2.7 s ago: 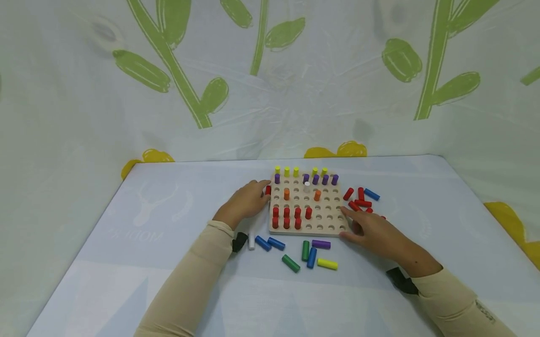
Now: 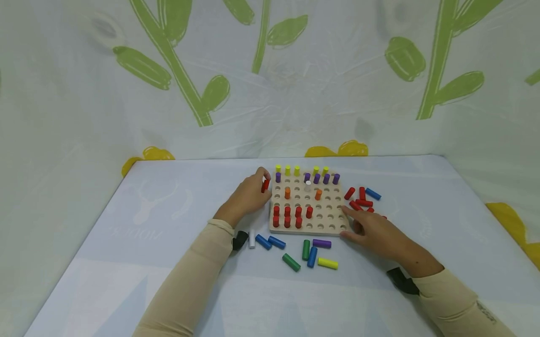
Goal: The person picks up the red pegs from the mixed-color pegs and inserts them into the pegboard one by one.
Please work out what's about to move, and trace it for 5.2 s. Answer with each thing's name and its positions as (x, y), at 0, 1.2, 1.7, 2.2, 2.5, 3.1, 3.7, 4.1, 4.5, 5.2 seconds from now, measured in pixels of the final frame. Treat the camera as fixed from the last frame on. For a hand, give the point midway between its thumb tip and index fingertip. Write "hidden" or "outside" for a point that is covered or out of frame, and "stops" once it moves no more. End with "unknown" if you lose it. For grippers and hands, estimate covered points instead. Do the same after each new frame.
red peg: (266, 184) (284, 181) (284, 200) (284, 214) (290, 217) (303, 221) (308, 222) stops
left hand: (268, 186) (289, 185) (287, 204) (286, 220) (293, 224) (306, 227) (311, 226) (312, 227) (313, 227) (300, 217)

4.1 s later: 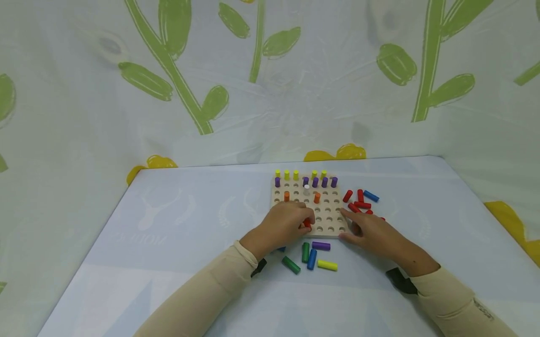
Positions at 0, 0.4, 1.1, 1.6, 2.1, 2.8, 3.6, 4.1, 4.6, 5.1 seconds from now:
left hand: (311, 229) (311, 229) (298, 219) (284, 215) (280, 220) stops
right hand: (337, 226) (338, 225) (338, 226) (338, 227) (337, 226) (343, 208) (347, 194) stops

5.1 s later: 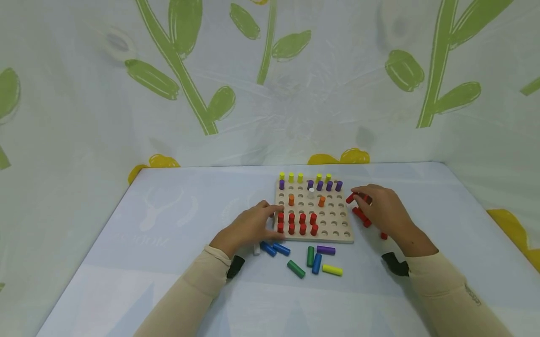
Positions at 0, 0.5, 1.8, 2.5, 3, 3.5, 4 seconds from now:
red peg: (351, 198) (343, 201) (325, 220) stops
right hand: (352, 197) (344, 202) (324, 223) (324, 223) (322, 224) (326, 219) (339, 211)

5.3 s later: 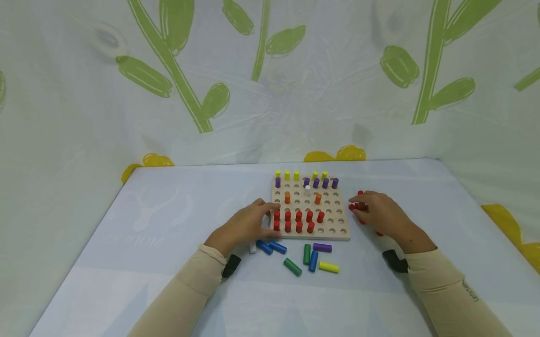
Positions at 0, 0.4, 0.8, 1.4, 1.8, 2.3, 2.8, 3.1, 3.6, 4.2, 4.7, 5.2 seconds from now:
red peg: (354, 208) (353, 208) (352, 209) (351, 205) (348, 206) (341, 208) (331, 214) (329, 219) (325, 223) (324, 225) stops
right hand: (350, 211) (351, 212) (349, 213) (349, 209) (345, 210) (338, 212) (329, 218) (325, 221) (323, 224) (322, 227) stops

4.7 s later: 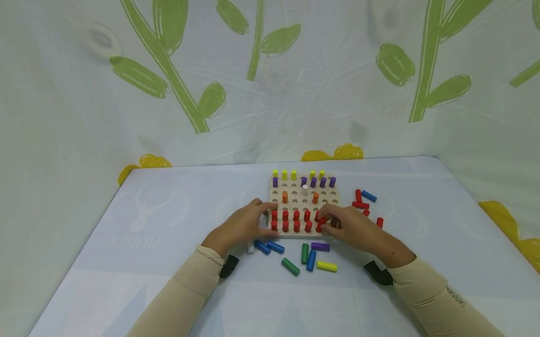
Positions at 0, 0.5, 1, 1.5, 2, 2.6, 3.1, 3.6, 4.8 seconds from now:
right hand: (318, 227) (317, 228) (323, 221) (340, 207) (352, 202) (356, 203) (356, 207) (355, 208) (344, 205)

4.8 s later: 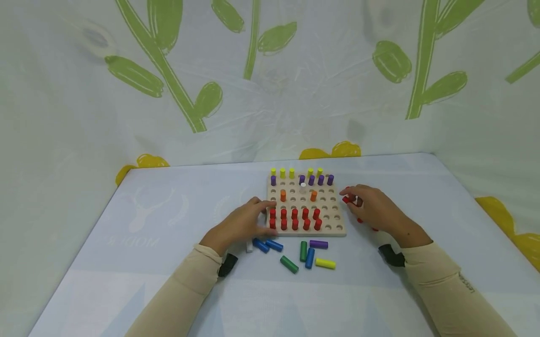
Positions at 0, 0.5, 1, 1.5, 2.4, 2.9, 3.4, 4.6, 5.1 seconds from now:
red peg: (348, 199) (341, 201) (336, 208) (330, 212) stops
right hand: (342, 203) (337, 206) (332, 210) (329, 211) (326, 216) (325, 217) (325, 217) (346, 199) (349, 197)

